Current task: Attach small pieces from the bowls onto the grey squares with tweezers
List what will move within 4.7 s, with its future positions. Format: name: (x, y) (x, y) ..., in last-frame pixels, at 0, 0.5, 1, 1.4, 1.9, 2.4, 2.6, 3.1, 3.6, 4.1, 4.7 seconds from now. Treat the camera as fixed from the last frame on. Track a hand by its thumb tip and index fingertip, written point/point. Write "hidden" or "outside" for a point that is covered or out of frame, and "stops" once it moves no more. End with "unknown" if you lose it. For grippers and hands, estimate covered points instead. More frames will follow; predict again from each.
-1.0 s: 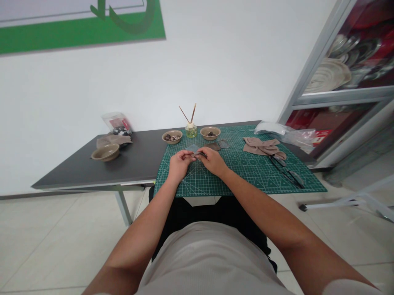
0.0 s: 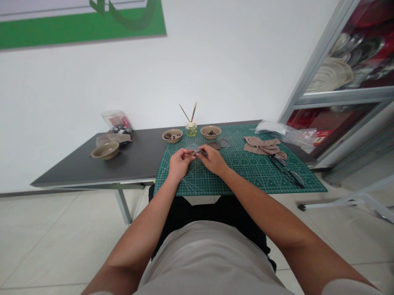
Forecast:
small light grey square: (193, 154) (193, 158) (193, 159) (196, 161) stops
small dark tweezers: (200, 152) (197, 155) (198, 157) (199, 159) (200, 159) (201, 161) (200, 158) (200, 161) (204, 160) (201, 161) (201, 158)
left hand: (195, 157)/(193, 152) (189, 153)/(185, 149) (193, 161)/(195, 158) stops
right hand: (198, 154)/(198, 151) (193, 157)/(195, 155) (193, 159)/(192, 156) (197, 162)/(195, 161) (199, 161)/(197, 163) (198, 163)/(196, 164) (198, 161)/(196, 163) (198, 162)/(197, 164) (201, 162)/(200, 163) (199, 163)/(198, 165) (199, 161)/(197, 163)

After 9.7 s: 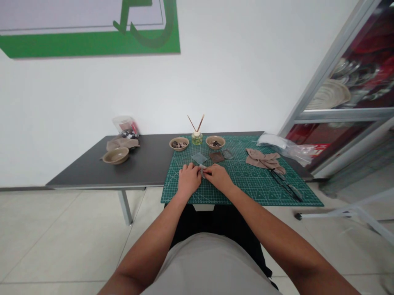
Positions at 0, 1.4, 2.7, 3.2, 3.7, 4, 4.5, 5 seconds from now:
small light grey square: (203, 172) (201, 171) (202, 170) (205, 164) (201, 165) stops
small dark tweezers: (207, 172) (205, 169) (207, 166) (213, 163) hidden hidden hidden hidden
right hand: (203, 173)/(201, 174) (203, 172)/(201, 174) (204, 173)/(204, 163) (212, 166)/(210, 164) (207, 168)/(199, 162) (205, 169)/(199, 162) stops

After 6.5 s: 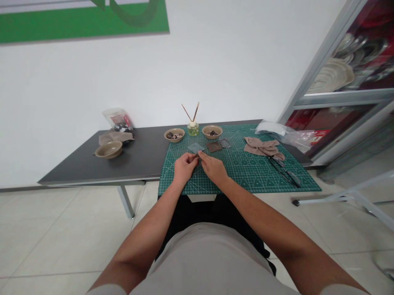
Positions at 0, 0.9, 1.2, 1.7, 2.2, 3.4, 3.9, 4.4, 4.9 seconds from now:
left hand: (197, 158)/(196, 161) (195, 156)/(196, 153) (196, 158)/(196, 154) (195, 160)/(197, 154) (197, 161)/(197, 159) (198, 162)/(197, 160) (197, 162)/(197, 159) (197, 158)/(198, 154) (199, 161)/(198, 156)
right hand: (202, 162)/(194, 153) (208, 156)/(202, 149) (204, 160)/(197, 155) (202, 159)/(198, 157) (201, 159)/(198, 158) (200, 161)/(200, 159) (201, 160)/(200, 160) (203, 158)/(203, 157) (201, 159)/(200, 158)

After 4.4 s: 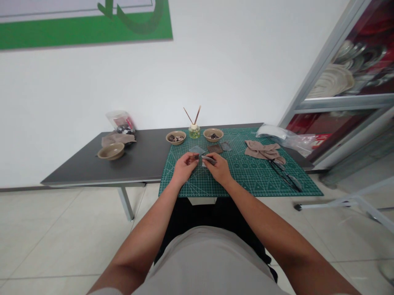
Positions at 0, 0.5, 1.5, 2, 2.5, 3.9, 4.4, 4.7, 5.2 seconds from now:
left hand: (198, 161)/(199, 157) (200, 163)/(200, 158) (199, 165)/(197, 162) (200, 166)/(197, 162) (200, 166)/(197, 163) (201, 167)/(204, 164) (203, 168)/(208, 163) stops
right hand: (204, 160)/(204, 159) (202, 162)/(201, 161) (201, 164)/(201, 163) (201, 164)/(201, 163) (201, 164)/(201, 163) (200, 164)/(204, 165) (208, 167)/(206, 165) stops

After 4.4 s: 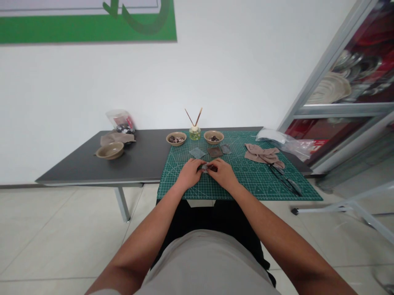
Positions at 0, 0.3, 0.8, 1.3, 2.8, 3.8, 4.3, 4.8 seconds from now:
small light grey square: (205, 168) (206, 169) (206, 168) (207, 169) (205, 169) (205, 169) (210, 168) (210, 158)
small dark tweezers: (211, 167) (212, 167) (212, 166) (213, 167) (210, 168) (210, 167) (232, 161) (232, 161)
left hand: (203, 170)/(208, 165) (203, 168)/(209, 166) (203, 168)/(208, 166) (203, 168)/(207, 166) (203, 168)/(206, 166) (203, 168)/(206, 166) (203, 167)/(210, 159) (205, 159)/(207, 159)
right hand: (208, 169)/(206, 168) (208, 168)/(207, 168) (208, 169)/(206, 171) (210, 169)/(208, 170) (208, 169)/(207, 171) (209, 169)/(208, 171) (228, 162)/(227, 158) (228, 162)/(227, 158)

